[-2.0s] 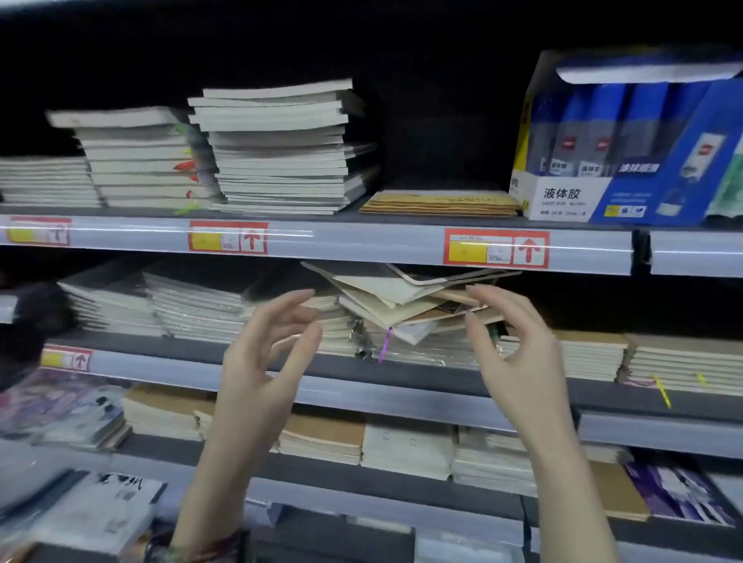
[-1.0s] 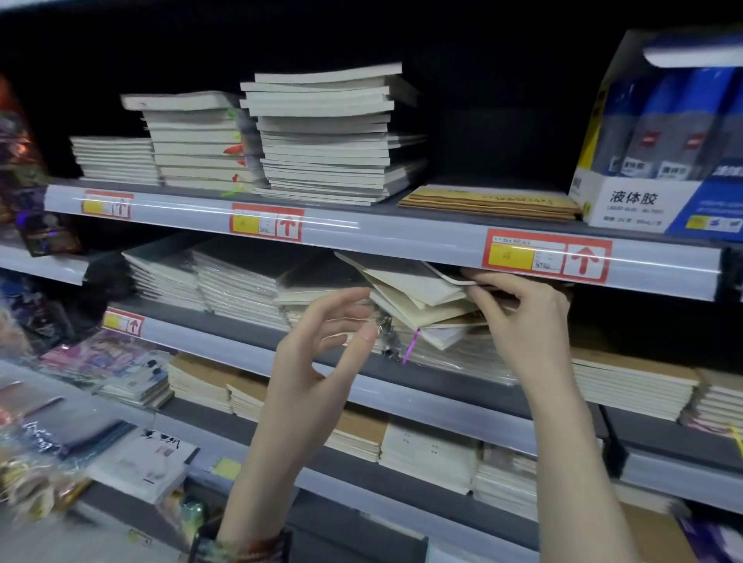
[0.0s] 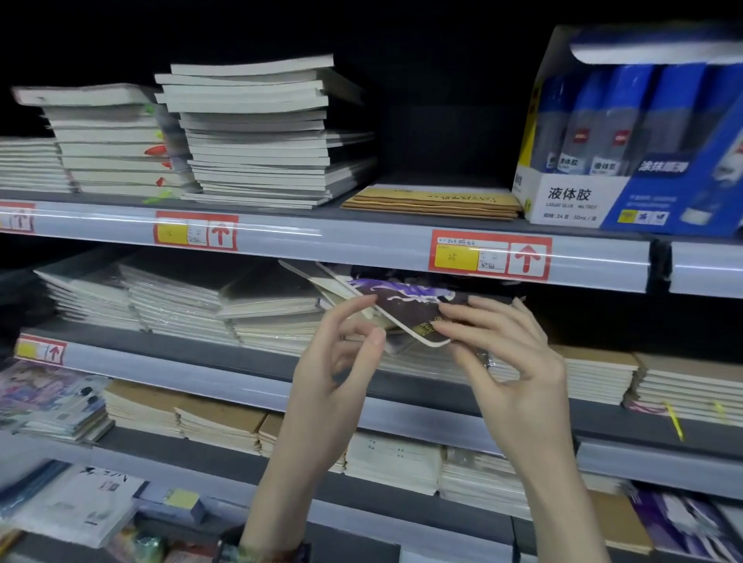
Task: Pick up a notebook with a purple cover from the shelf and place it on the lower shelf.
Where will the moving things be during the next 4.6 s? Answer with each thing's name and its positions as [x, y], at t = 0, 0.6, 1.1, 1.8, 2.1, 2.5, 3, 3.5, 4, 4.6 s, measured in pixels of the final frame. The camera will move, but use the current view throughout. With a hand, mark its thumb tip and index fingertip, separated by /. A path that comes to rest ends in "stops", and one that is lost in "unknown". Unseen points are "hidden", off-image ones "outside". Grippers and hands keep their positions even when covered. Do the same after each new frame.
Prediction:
purple anime-cover notebook: [412, 300] [423, 308] [418, 319] [412, 339] [363, 357] [266, 420] outside outside outside outside
left hand: [382, 336]/[382, 300] [392, 335]/[394, 313] [404, 356]/[403, 328] [381, 354]/[340, 291] [285, 344]/[254, 293] [179, 383]/[159, 331] outside/[133, 482] outside outside outside
right hand: [446, 338]/[437, 322] [478, 336]/[453, 313] [480, 336]/[548, 296] [460, 360]/[480, 324] [434, 385]/[450, 339] [374, 436]/[390, 376] outside/[186, 543] outside outside outside

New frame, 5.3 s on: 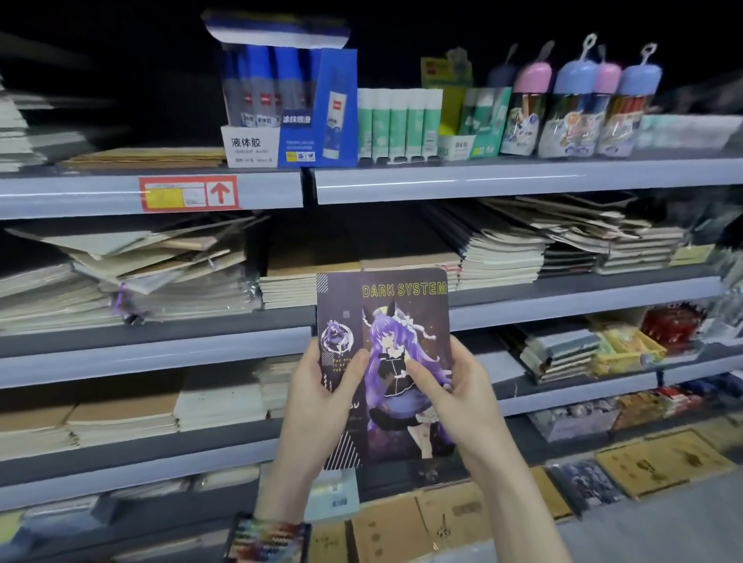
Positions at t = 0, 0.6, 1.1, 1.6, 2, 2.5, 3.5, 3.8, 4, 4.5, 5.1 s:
purple anime-cover notebook: [385, 366] [435, 384] [422, 406] [418, 414] [431, 397] [457, 373] [444, 367] [442, 369] stops
left hand: [367, 351]/[361, 332] [419, 370]/[410, 353] [410, 395]/[402, 378] [404, 415]/[394, 396] [416, 405]/[398, 388] [444, 378]/[426, 363] [423, 365]/[415, 369] [417, 374]/[406, 375] [417, 376]/[411, 380] [414, 374]/[418, 380] [421, 382]/[418, 378]
right hand: [408, 362]/[411, 334] [454, 380]/[456, 355] [437, 405]/[440, 390] [432, 412]/[435, 401] [441, 394]/[441, 385] [477, 380]/[477, 364] [464, 365]/[457, 357] [465, 369]/[459, 362] [457, 371]/[451, 370] [456, 370]/[455, 364] [464, 370]/[463, 361]

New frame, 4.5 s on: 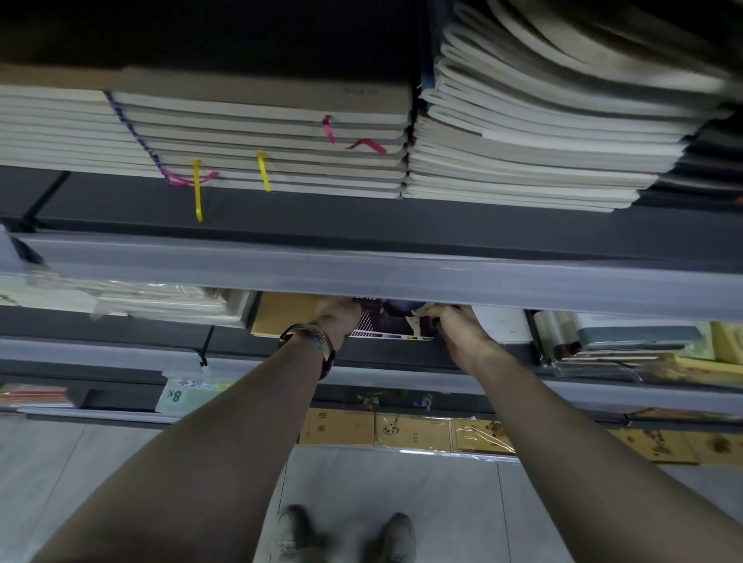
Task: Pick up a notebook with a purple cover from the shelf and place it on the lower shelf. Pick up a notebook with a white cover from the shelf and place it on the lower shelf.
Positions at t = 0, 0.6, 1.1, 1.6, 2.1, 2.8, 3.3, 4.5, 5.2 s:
purple anime-cover notebook: [394, 316] [393, 317] [396, 316] [394, 317] [394, 317] [394, 317] [401, 316] [365, 316] [365, 316]
left hand: [352, 306]/[359, 312] [354, 322]/[357, 311] [353, 317]/[358, 310] [352, 316]/[355, 308] [352, 316]/[360, 314] [359, 316]/[363, 313] [375, 284]/[355, 288] [75, 377]/[111, 329] outside
right hand: [416, 317]/[418, 308] [430, 317]/[433, 306] [426, 317]/[426, 310] [427, 312]/[424, 305] [425, 312]/[422, 302] [431, 309]/[427, 302] [428, 296]/[435, 290] [218, 395]/[229, 351] unknown

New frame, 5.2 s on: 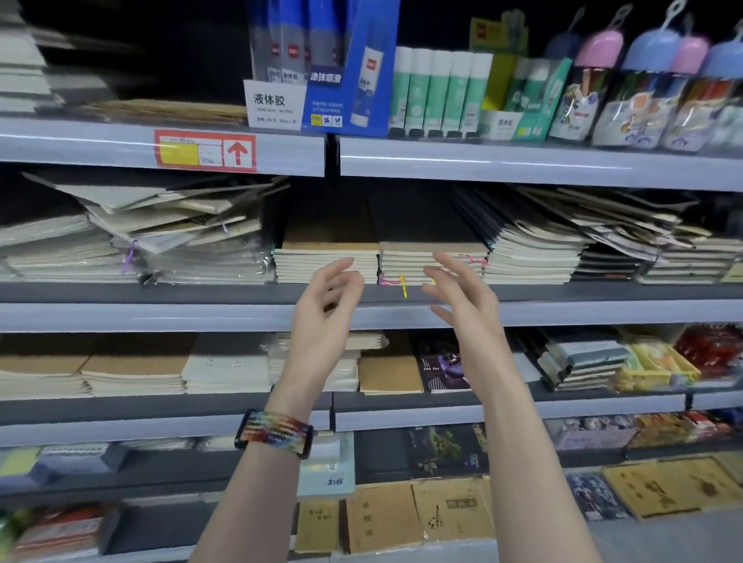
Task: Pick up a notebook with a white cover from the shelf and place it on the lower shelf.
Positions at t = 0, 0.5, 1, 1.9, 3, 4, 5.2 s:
white-cover notebook: [134, 188] [134, 188] [134, 188] [134, 188] [133, 189] [149, 210] [165, 280]
left hand: [359, 274]/[357, 258] [357, 222]/[350, 204] [280, 219]/[273, 198] [29, 210]/[32, 190] [43, 175]/[49, 182] [40, 207]/[37, 172] [75, 294]/[78, 270]
right hand: [435, 270]/[431, 254] [436, 224]/[430, 203] [367, 217]/[360, 197] [196, 210]/[198, 182] [165, 189]/[181, 166] [187, 228]/[230, 193] [212, 283]/[212, 264]

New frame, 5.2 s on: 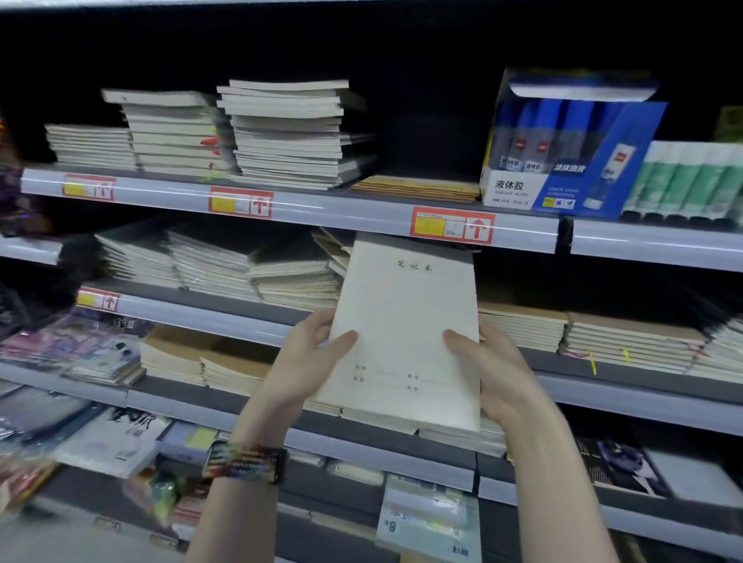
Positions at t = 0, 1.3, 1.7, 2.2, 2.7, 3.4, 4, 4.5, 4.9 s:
white-cover notebook: [406, 329] [538, 424] [459, 427] [327, 415] [272, 431] [290, 455] [340, 427] [357, 417] [363, 409]
left hand: [353, 332]/[355, 313] [490, 401]/[489, 386] [414, 403]/[416, 388] [288, 389]/[296, 374] [240, 409]/[247, 395] [265, 436]/[272, 430] [318, 405]/[318, 405] [324, 414]/[326, 409] [335, 400]/[336, 395]
right hand: [444, 337]/[441, 320] [590, 418]/[583, 390] [507, 426]/[507, 394] [361, 410]/[368, 387] [300, 428]/[310, 408] [318, 451]/[318, 434] [366, 416]/[368, 406] [381, 393]/[400, 384] [392, 406]/[401, 395]

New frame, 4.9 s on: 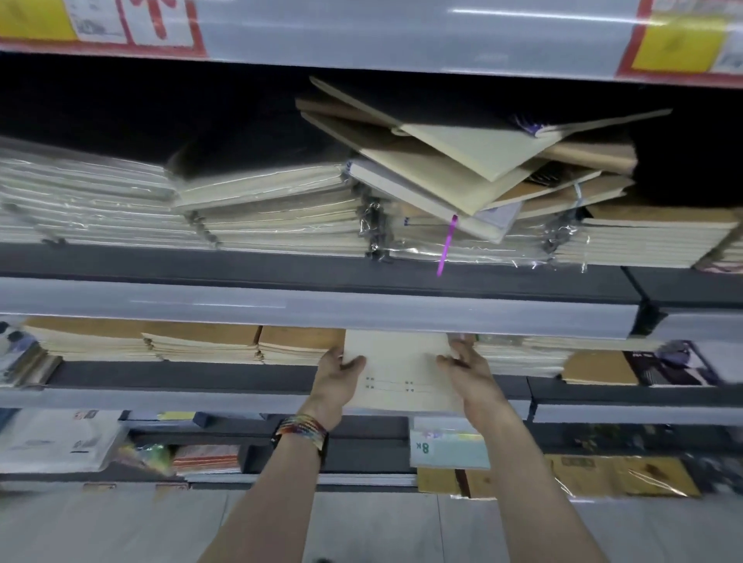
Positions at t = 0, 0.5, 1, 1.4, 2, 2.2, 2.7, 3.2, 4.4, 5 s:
white-cover notebook: [401, 364] [406, 356] [405, 350] [408, 352] [410, 346] stops
left hand: [361, 360]/[360, 353] [366, 335]/[354, 329] [364, 367]/[361, 343] [371, 378]/[363, 354] [377, 360]/[366, 345] [377, 354]/[366, 345] [380, 353]/[369, 348] [365, 359]/[365, 351] [382, 371]/[364, 358] [379, 374]/[363, 361]
right hand: [440, 357]/[445, 337] [423, 397]/[439, 357] [427, 374]/[434, 348] [426, 388]/[442, 354] [451, 393]/[462, 365] [449, 400]/[449, 384] [443, 384]/[453, 359] [447, 369]/[446, 347] [437, 379]/[455, 348] [440, 388]/[461, 361]

